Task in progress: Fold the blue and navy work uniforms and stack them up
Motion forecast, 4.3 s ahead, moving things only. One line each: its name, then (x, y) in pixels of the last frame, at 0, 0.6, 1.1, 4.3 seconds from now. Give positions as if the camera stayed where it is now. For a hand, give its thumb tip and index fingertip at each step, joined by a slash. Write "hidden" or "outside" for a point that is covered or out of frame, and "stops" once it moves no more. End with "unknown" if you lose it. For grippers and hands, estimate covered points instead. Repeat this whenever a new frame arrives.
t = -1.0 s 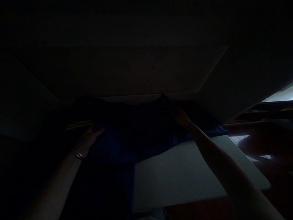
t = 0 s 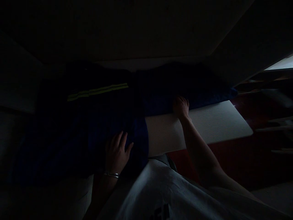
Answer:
navy work trousers: (183, 89) (176, 90) stops
navy jacket with wide yellow stripe: (92, 125) (65, 135) (74, 128) (128, 119)
left hand: (133, 145)/(129, 134) (103, 134)/(105, 142) (117, 140)/(120, 138) (99, 133)/(99, 138)
right hand: (175, 100)/(173, 96) (131, 110)/(133, 105) (131, 102)/(139, 96) unknown

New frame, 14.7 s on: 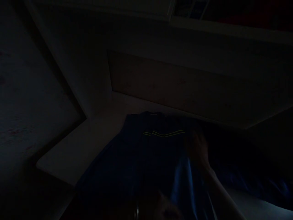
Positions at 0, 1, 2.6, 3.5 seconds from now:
blue work shirt with thin yellow stripes: (151, 168) (144, 156) (153, 151) (145, 150)
right hand: (185, 138)/(189, 129) (152, 155)/(149, 147) (204, 137)/(206, 137) (169, 135)/(165, 131)

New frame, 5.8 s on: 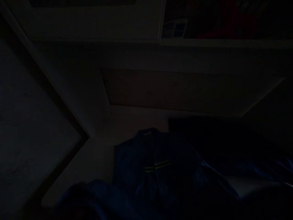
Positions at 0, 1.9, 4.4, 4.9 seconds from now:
blue work shirt with thin yellow stripes: hidden hidden (211, 147) (240, 179)

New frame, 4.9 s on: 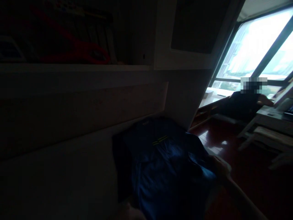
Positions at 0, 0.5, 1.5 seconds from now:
blue work shirt with thin yellow stripes: (167, 171) (164, 178) outside
left hand: (140, 205)/(140, 212) (128, 176)/(131, 170) outside
right hand: (208, 154)/(206, 155) (180, 151)/(179, 145) (112, 212)/(107, 205)

